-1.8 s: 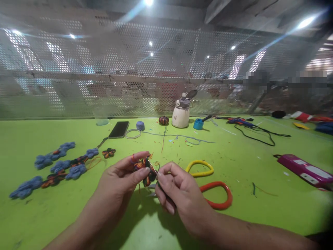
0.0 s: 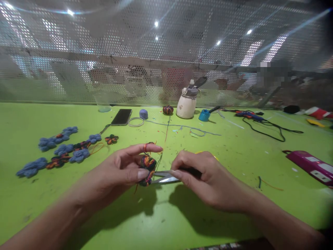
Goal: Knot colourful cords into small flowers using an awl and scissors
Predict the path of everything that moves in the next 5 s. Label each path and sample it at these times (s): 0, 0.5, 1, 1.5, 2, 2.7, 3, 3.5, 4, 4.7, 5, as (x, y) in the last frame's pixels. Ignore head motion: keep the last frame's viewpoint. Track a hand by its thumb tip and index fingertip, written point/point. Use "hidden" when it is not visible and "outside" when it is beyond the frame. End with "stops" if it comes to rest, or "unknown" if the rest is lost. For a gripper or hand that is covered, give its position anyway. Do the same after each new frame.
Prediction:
multicoloured cord flower: (147, 169) (146, 168) (147, 167) (146, 162) (148, 166) (147, 166) (147, 166) (145, 166) (143, 170) (143, 171) (141, 168)
green-handled hooked awl: (172, 172) (170, 169) (170, 168) (164, 165) (165, 168) (166, 170) (164, 169) (164, 167) (167, 167) (171, 165) (172, 165)
left hand: (148, 172)/(157, 149) (149, 172)/(159, 144) (149, 172)/(159, 144) (150, 164)/(154, 149) (152, 164)/(149, 159) (149, 164)/(142, 166) (149, 167)/(150, 147) (151, 167)/(156, 143) (146, 169)/(157, 144) (147, 172)/(161, 145) (143, 170)/(157, 146)
right hand: (174, 174)/(176, 180) (174, 172)/(176, 176) (174, 172)/(176, 178) (164, 165)/(169, 171) (164, 166)/(168, 175) (164, 166)/(168, 174) (163, 165)/(167, 176) (162, 169)/(167, 174) (168, 169)/(168, 176) (177, 171)/(171, 174) (182, 171)/(175, 175)

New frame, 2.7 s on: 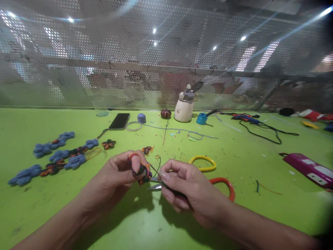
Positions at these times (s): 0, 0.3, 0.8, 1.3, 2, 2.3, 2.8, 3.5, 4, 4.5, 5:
multicoloured cord flower: (142, 173) (143, 172) (141, 173) (139, 177) (138, 178) (137, 175) (139, 176) (141, 171) (146, 177) (147, 186) (141, 195)
green-handled hooked awl: (162, 177) (160, 176) (159, 173) (162, 173) (167, 172) (168, 171) (165, 181) (170, 158) (177, 145) (182, 143) (172, 159)
left hand: (144, 171)/(137, 173) (145, 174)/(147, 153) (146, 174)/(153, 149) (141, 176)/(153, 149) (142, 180)/(157, 151) (138, 177)/(153, 152) (141, 178)/(146, 165) (146, 170)/(146, 163) (151, 178)/(154, 149) (149, 190)/(156, 187) (148, 167)/(154, 166)
right hand: (159, 173)/(164, 181) (159, 172)/(163, 182) (157, 176)/(163, 181) (164, 176)/(164, 183) (173, 178)/(167, 180) (178, 177)/(171, 182) (166, 180)/(171, 185) (168, 159)/(171, 166) (179, 147)/(178, 153) (178, 142)/(172, 139) (169, 157)/(169, 162)

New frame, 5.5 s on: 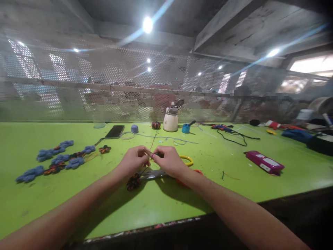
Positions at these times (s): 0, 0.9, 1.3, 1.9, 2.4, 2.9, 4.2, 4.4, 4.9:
multicoloured cord flower: (134, 182) (137, 181) (135, 176) (133, 169) (133, 171) (97, 168) hidden hidden (114, 166)
green-handled hooked awl: (157, 154) (157, 152) (156, 154) (156, 159) (161, 148) stops
multicoloured ball of cord: (156, 126) (156, 126) (156, 126) (156, 126) (156, 126) (154, 124) (123, 143) (123, 144) (121, 145)
left hand: (151, 157)/(152, 156) (154, 158)/(150, 159) (149, 156)/(152, 152) (142, 143)/(137, 138) (133, 134)/(134, 135) (121, 128)/(132, 131) (130, 153)/(132, 143) (133, 162)/(137, 156) (129, 155)/(133, 138)
right hand: (152, 156)/(152, 159) (152, 154)/(154, 158) (151, 154)/(153, 159) (155, 163)/(147, 160) (158, 151)/(149, 154) (155, 126)/(156, 124) (126, 148)/(127, 148) (129, 155)/(129, 158) (142, 150)/(142, 150)

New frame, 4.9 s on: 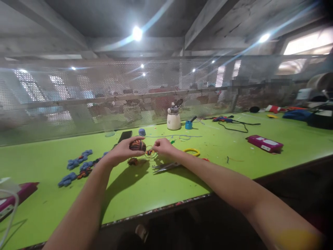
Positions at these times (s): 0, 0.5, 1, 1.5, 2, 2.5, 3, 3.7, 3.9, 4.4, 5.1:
multicoloured cord flower: (133, 162) (133, 162) (133, 162) (133, 162) (139, 156) (128, 149) (127, 146) (126, 142) (127, 141) (132, 143) (141, 142)
multicoloured ball of cord: (137, 146) (149, 147) (156, 135) (163, 131) (164, 133) (178, 129) (188, 126) (185, 136) stops
left hand: (145, 152)/(145, 139) (148, 141)/(147, 128) (128, 142)/(128, 134) (127, 159)/(128, 155) (138, 157)/(138, 158) (129, 149)/(128, 148) unknown
right hand: (154, 148)/(153, 149) (142, 152)/(138, 137) (150, 141)/(149, 128) (157, 136)/(158, 125) (159, 136)/(160, 126) unknown

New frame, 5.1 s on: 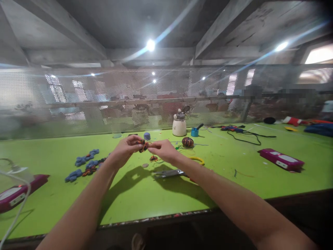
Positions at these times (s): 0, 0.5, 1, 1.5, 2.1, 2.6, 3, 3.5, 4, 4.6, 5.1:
multicoloured cord flower: (144, 146) (145, 146) (146, 149) (145, 151) (144, 153) (143, 151) (142, 151) (143, 152) (148, 155) (150, 161) (149, 157)
left hand: (145, 147)/(143, 142) (146, 145)/(142, 143) (150, 149)/(145, 146) (148, 152)/(145, 148) (146, 155)/(145, 150) (145, 154)/(144, 149) (145, 153)/(143, 149) (146, 154)/(144, 149) (149, 157)/(146, 155) (152, 166)/(149, 163) (150, 159)/(153, 154)
right hand: (150, 148)/(147, 148) (153, 148)/(156, 149) (149, 152)/(151, 152) (157, 157)/(157, 157) (154, 155)/(155, 156) (168, 136)/(173, 138) (172, 133)/(173, 135) (162, 144)/(158, 141) (151, 155)/(151, 155) (153, 155)/(153, 155) (163, 152)/(162, 153)

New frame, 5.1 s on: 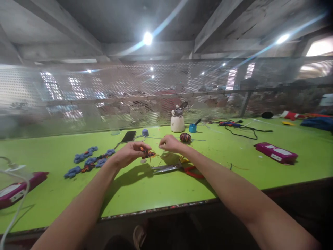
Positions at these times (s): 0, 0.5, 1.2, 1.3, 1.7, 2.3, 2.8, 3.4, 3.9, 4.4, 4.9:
left hand: (147, 155)/(150, 150) (148, 153)/(148, 150) (147, 149)/(146, 147) (147, 148)/(146, 145) (148, 146)/(148, 146) (149, 148)/(149, 147) (150, 151)/(149, 150) (150, 150)/(149, 149) (150, 152)/(148, 154) (148, 153)/(148, 153) (151, 149)/(150, 148)
right hand: (160, 148)/(160, 149) (152, 150)/(153, 150) (151, 144)/(152, 144) (150, 144)/(152, 145) (148, 147)/(149, 150) (150, 147)/(152, 149) (153, 149)/(154, 149) (152, 150)/(152, 151) (153, 155)/(155, 158) (154, 154)/(153, 153) (153, 152)/(154, 151)

